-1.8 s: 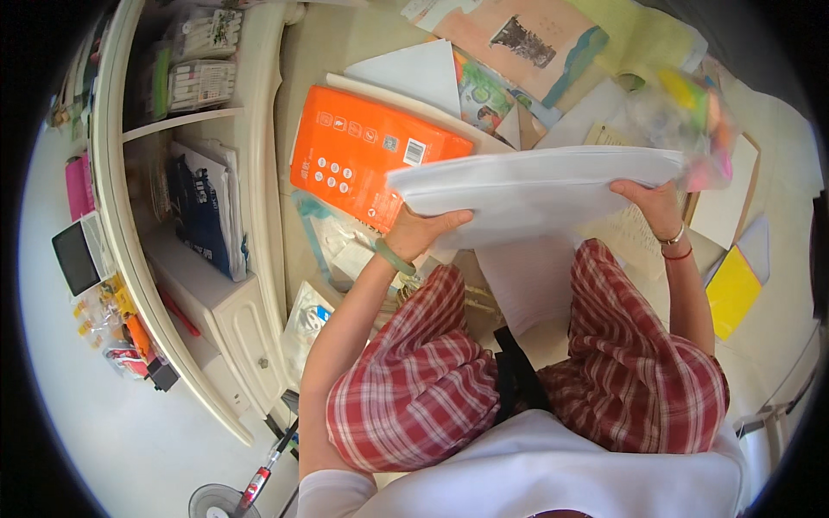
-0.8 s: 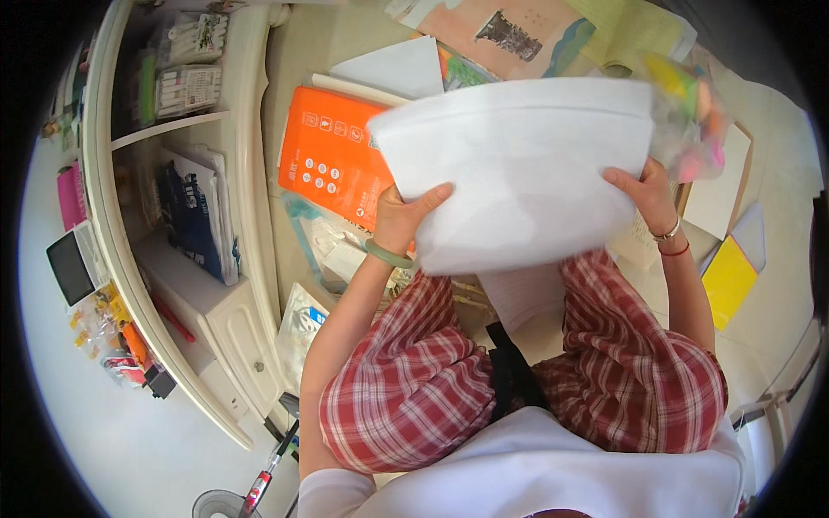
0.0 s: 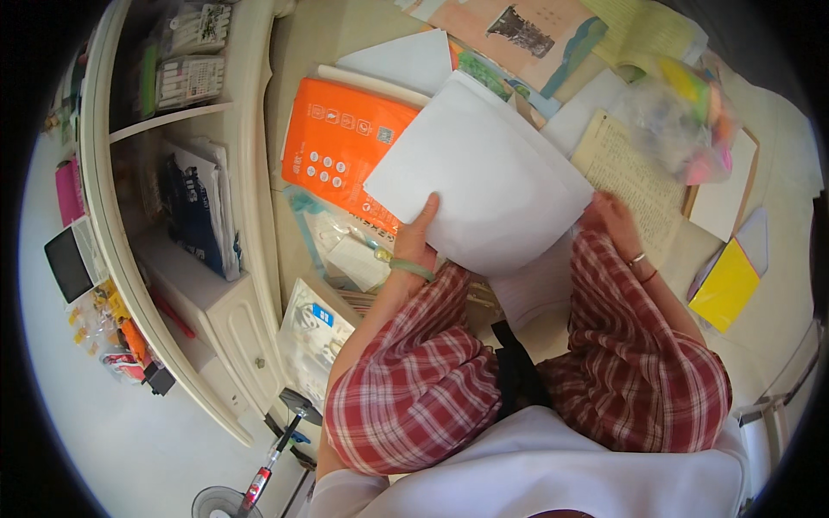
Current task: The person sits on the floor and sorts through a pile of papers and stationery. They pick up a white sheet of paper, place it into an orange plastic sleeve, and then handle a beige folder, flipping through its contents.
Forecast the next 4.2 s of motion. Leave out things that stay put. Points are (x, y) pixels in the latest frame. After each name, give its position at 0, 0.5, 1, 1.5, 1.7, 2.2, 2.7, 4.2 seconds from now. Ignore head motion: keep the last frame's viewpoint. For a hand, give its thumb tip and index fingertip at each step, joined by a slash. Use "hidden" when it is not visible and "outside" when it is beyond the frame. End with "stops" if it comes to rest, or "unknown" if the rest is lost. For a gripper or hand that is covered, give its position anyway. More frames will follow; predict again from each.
stack of white paper sheets: (477, 176) (475, 164) (454, 141) (532, 242) (493, 249) (531, 188) (537, 260) (502, 245)
orange plastic paper sleeve: (347, 145) (347, 145) (347, 145) (347, 145) (347, 145) (347, 145) (373, 152) (369, 154)
left hand: (435, 196)/(437, 190) (425, 208)/(416, 182) (420, 178)/(415, 164) (478, 215)/(480, 193) (487, 211)/(485, 191) (501, 259)/(495, 253) (418, 213)/(408, 177) (404, 241)/(394, 237)
right hand: (594, 198)/(589, 199) (549, 137)/(540, 126) (539, 168)/(536, 148) (556, 190)/(537, 171) (564, 185)/(550, 165) (587, 189)/(576, 175) (576, 249)/(563, 239) (543, 234)/(530, 225)

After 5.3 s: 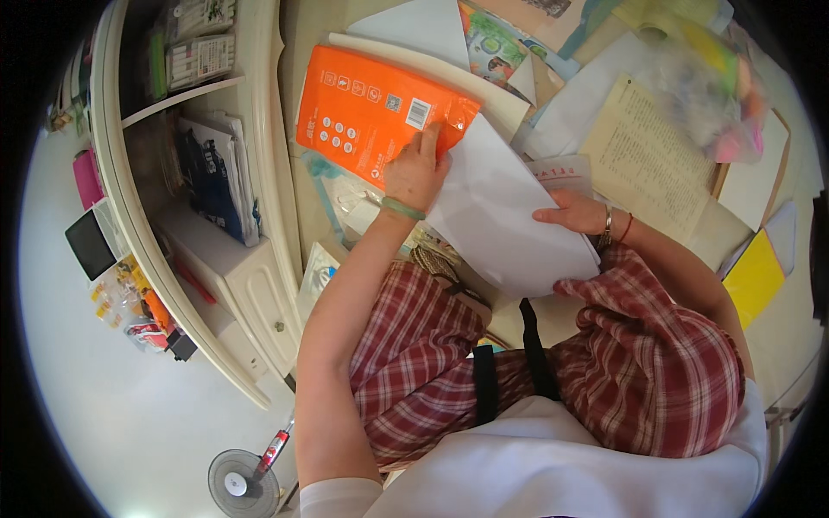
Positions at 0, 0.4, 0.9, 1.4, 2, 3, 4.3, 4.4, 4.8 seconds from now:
stack of white paper sheets: (503, 214) (502, 209) (498, 214) (495, 222) (497, 213) (494, 205) (493, 204) (499, 205) (504, 194)
left hand: (445, 155)/(436, 127) (439, 140)/(429, 133) (445, 123)/(431, 127) (441, 127)/(430, 124) (438, 126)/(425, 125) (447, 126)/(434, 125) (460, 161)/(442, 156) (453, 174)/(437, 165) (445, 177)/(437, 168)
right hand: (536, 217)/(528, 208) (535, 211)/(530, 206) (489, 165)/(475, 135) (483, 185)/(459, 147) (492, 154)/(461, 128) (465, 125)/(454, 115) (505, 171)/(521, 167) (518, 178)/(538, 177) (489, 136)/(510, 137)

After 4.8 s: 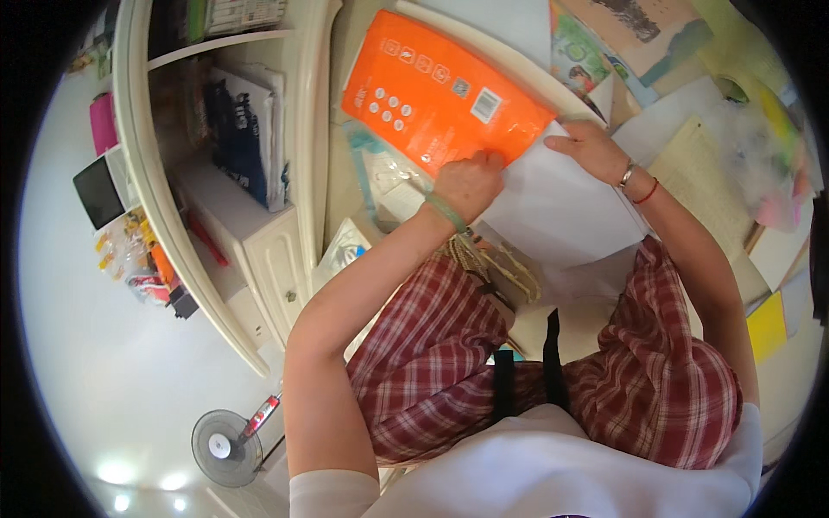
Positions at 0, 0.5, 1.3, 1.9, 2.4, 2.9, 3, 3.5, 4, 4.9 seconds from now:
stack of white paper sheets: (551, 205) (537, 194) (521, 158) hidden hidden hidden hidden hidden hidden hidden
orange plastic paper sleeve: (440, 98) (434, 96) (428, 99) (426, 106) (425, 104) (427, 104) (423, 104) (429, 101) (415, 99) (401, 99)
left hand: (494, 176)/(487, 166) (488, 179)/(478, 172) (486, 185)/(478, 176) (460, 188)/(452, 183) (434, 167)/(448, 167) (433, 155)/(434, 152) (421, 150)/(426, 147) (426, 159)/(434, 158) (420, 152)/(444, 162) (390, 131)/(412, 120)
right hand: (547, 143)/(566, 147) (588, 216)/(581, 204) (527, 150)/(517, 160) (525, 138)/(515, 138) (501, 131)/(504, 139) (510, 132)/(520, 128) (508, 126)/(509, 127) (496, 110)/(499, 110) (491, 111)/(486, 105) (515, 86)/(530, 99)

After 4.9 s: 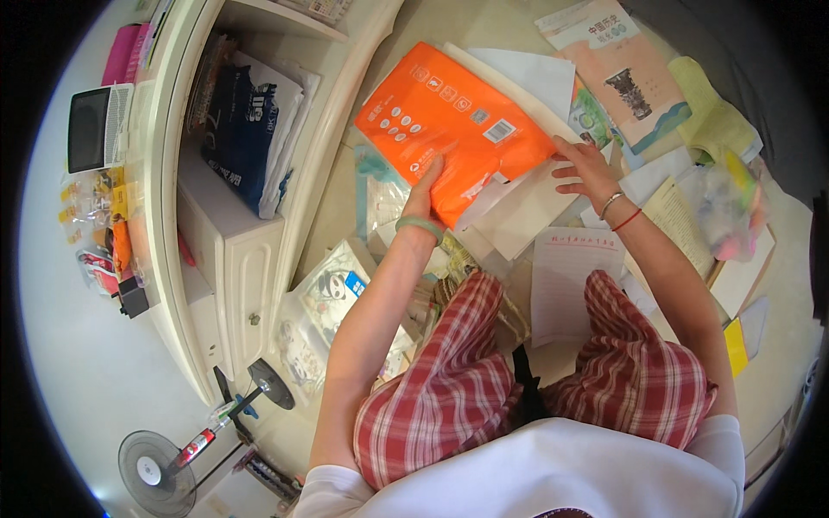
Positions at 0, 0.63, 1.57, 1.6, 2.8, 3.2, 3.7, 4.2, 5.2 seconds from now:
orange plastic paper sleeve: (451, 129) (455, 174) (332, 166) (321, 161) (244, 144) stops
folded beige sketch sheets: (525, 201) (525, 201) (525, 201) (525, 201) (525, 201) (482, 150) (424, 199) (468, 155) (431, 176)
clear sketch paper package with red label: hidden hidden hidden hidden (396, 121) (396, 121) (396, 121) (433, 122) (505, 131)
left hand: (438, 154)/(450, 151) (435, 220)/(449, 209) (311, 234)/(318, 214) (299, 227)/(306, 207) (340, 211)/(344, 200) (463, 215)/(454, 210) (439, 220)/(436, 218) (443, 215)/(440, 218) (414, 225)/(428, 219)
right hand: (552, 140)/(552, 155) (527, 185)/(522, 180) (389, 141)/(401, 135) (371, 131)/(384, 128) (424, 98)/(420, 88) (568, 179)/(576, 155) (547, 229)/(539, 204) (561, 182)/(565, 149) (559, 167)/(565, 153)

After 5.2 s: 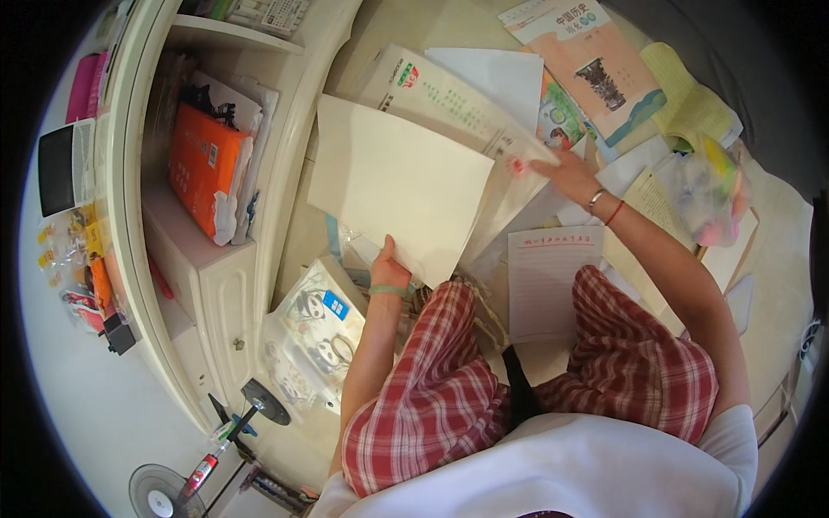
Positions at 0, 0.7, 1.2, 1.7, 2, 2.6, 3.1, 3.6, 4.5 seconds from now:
folded beige sketch sheets: (399, 184) (341, 214) (355, 210) (362, 209) (362, 207) (366, 206) (393, 191) (386, 197) (397, 192)
clear sketch paper package with red label: (473, 129) (508, 205) (498, 200) (494, 187) (496, 187) (498, 186) (516, 177) (516, 188) (527, 192)
left hand: (386, 235)/(400, 228) (369, 248)/(373, 245) (375, 248)/(381, 240) (385, 247)/(388, 241) (385, 246)/(389, 240) (383, 244)/(393, 235) stops
right hand: (531, 166)/(537, 150) (610, 166)/(596, 148) (579, 117)/(567, 100) (594, 145)/(596, 140) (593, 151)/(599, 140) (596, 144)/(607, 132) (570, 168)/(567, 155) (507, 251)/(506, 187) (570, 176)/(572, 162)

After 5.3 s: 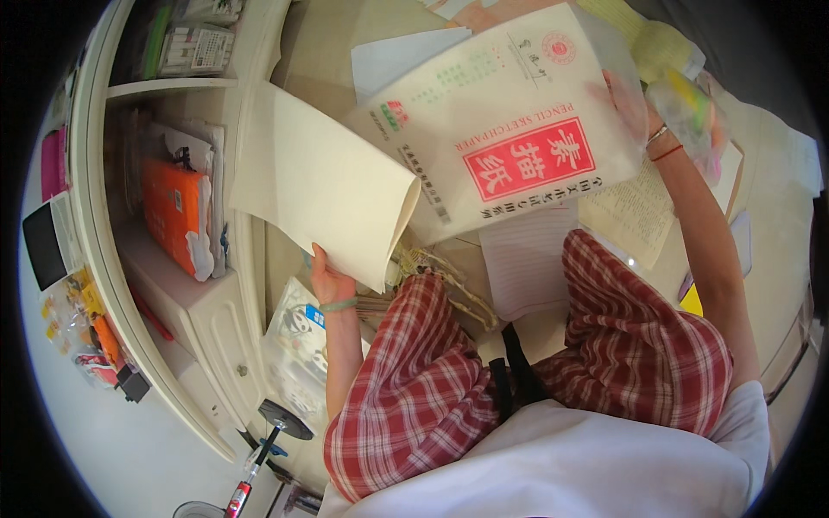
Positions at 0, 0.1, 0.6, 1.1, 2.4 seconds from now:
folded beige sketch sheets: (326, 181) (330, 186) (374, 184) (407, 167) (576, 251)
clear sketch paper package with red label: (499, 129) (499, 134) (473, 116) (498, 111) (449, 116)
left hand: (314, 244)/(323, 227) (317, 248)/(326, 231) (333, 240)/(346, 221) (357, 230)/(362, 210) (472, 211)/(500, 163)
right hand: (589, 89)/(585, 74) (587, 92)/(586, 72) (561, 116)/(555, 109) (562, 166)/(557, 167) (648, 251)/(641, 236)

